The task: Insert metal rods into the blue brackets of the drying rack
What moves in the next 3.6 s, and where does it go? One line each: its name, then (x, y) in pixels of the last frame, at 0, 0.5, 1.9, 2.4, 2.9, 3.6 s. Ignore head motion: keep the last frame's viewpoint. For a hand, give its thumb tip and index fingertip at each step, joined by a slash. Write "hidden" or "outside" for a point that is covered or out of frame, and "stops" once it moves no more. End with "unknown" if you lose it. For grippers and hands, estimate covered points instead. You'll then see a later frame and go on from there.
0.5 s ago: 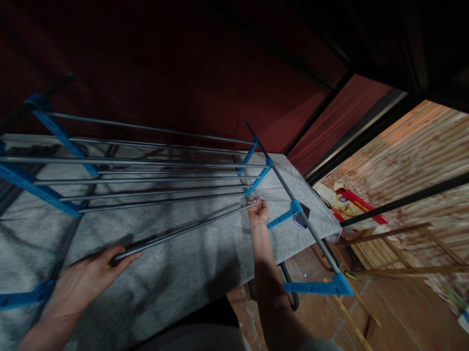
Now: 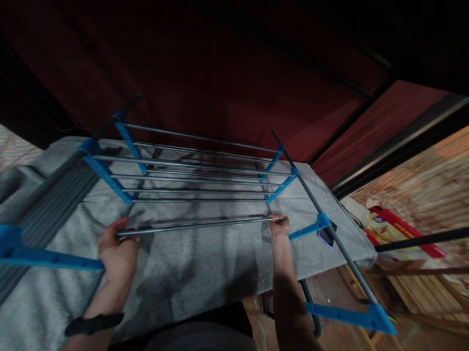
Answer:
loose gray metal rod: (209, 223) (213, 223) (201, 222) (172, 160) (224, 195) (194, 225)
left hand: (137, 232)/(128, 222) (123, 226)/(123, 224) (145, 216)/(146, 215) (210, 201)/(211, 196) (202, 214)/(209, 210) (188, 231)/(190, 227)
right hand: (283, 209)/(284, 220) (284, 214)/(286, 220) (273, 220)/(278, 224) (232, 230)/(235, 231) (226, 228)/(225, 225) (268, 211)/(262, 207)

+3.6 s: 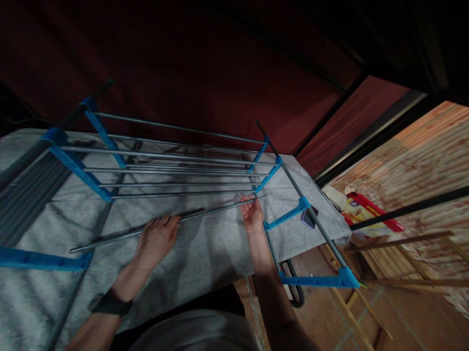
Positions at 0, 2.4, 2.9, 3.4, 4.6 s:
loose gray metal rod: (183, 218) (197, 225) (200, 227) (179, 225) (182, 238)
left hand: (177, 224)/(180, 221) (169, 237)/(161, 237) (161, 240)/(170, 232) (152, 230)/(155, 225) (160, 246)/(167, 241)
right hand: (256, 200)/(250, 197) (259, 216)/(266, 213) (256, 215)/(262, 212) (250, 215)/(252, 214) (254, 226)/(255, 225)

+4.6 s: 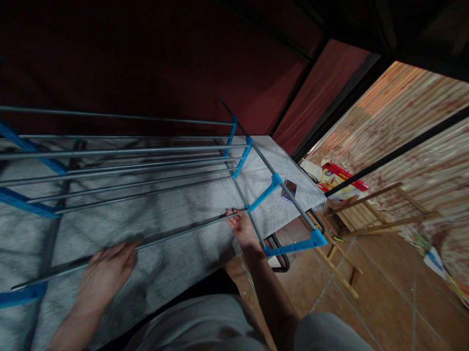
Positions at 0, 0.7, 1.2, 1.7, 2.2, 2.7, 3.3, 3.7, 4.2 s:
loose gray metal rod: (158, 239) (160, 239) (159, 241) (171, 233) (175, 236) (174, 233) (177, 237) (179, 241) (183, 248)
left hand: (132, 253)/(142, 246) (134, 252)/(143, 245) (134, 254)/(145, 244) (138, 250)/(148, 239) (141, 251)/(151, 239) (136, 250)/(150, 237) (143, 253)/(159, 240) (153, 260)/(166, 247) (154, 270)/(170, 256)
right hand: (235, 211)/(236, 211) (234, 210)/(236, 211) (236, 213)/(236, 212) (237, 215)/(237, 213) (240, 217)/(240, 216) (242, 222)/(242, 219) (248, 224)/(248, 220) (250, 223)/(252, 222) (252, 223)/(253, 221)

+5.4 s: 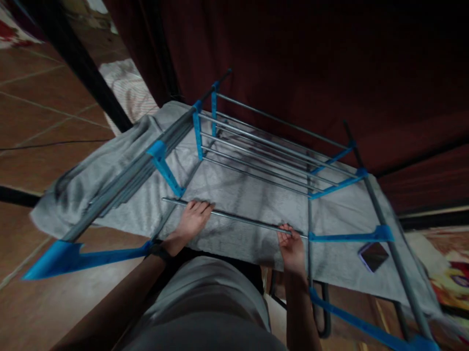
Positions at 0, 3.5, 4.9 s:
loose gray metal rod: (233, 216) (247, 215) (247, 216)
left hand: (208, 213)/(215, 208) (187, 208)/(187, 200) (190, 211)/(193, 206)
right hand: (290, 231)/(291, 230) (303, 222)/(305, 225) (304, 226)/(302, 227)

